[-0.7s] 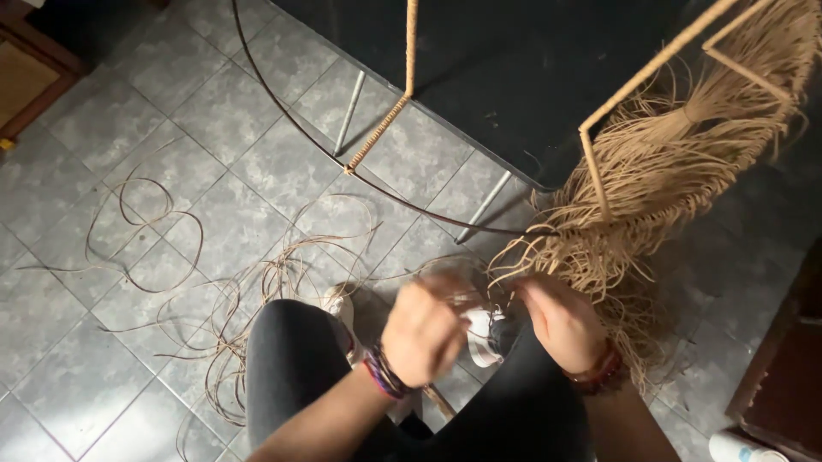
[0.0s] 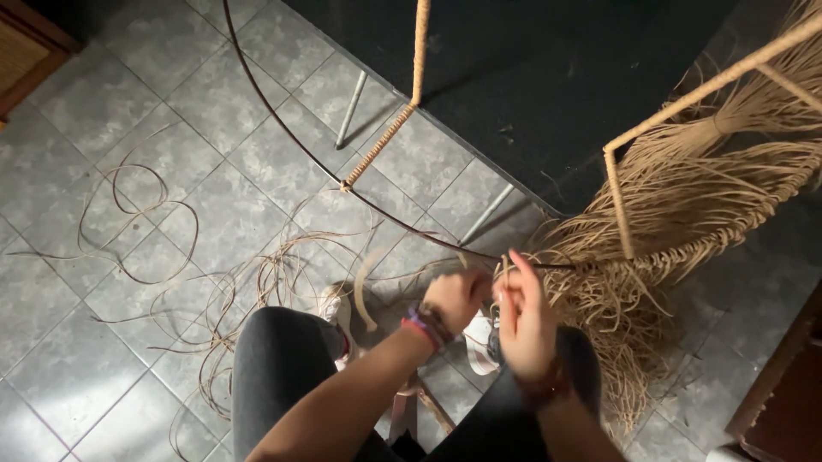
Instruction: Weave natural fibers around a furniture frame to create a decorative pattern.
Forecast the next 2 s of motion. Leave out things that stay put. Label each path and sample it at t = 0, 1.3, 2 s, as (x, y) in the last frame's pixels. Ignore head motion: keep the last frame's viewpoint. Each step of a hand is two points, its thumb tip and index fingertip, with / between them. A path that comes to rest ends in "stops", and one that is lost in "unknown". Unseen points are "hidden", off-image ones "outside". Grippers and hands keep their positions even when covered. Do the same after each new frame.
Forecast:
long tan fiber strand: (498, 272) (493, 280) (487, 292)
left hand: (492, 288)/(485, 289) (495, 331)/(489, 310) (457, 333)/(458, 327)
right hand: (506, 287)/(506, 256) (498, 302)/(488, 304) (500, 299)/(494, 296)

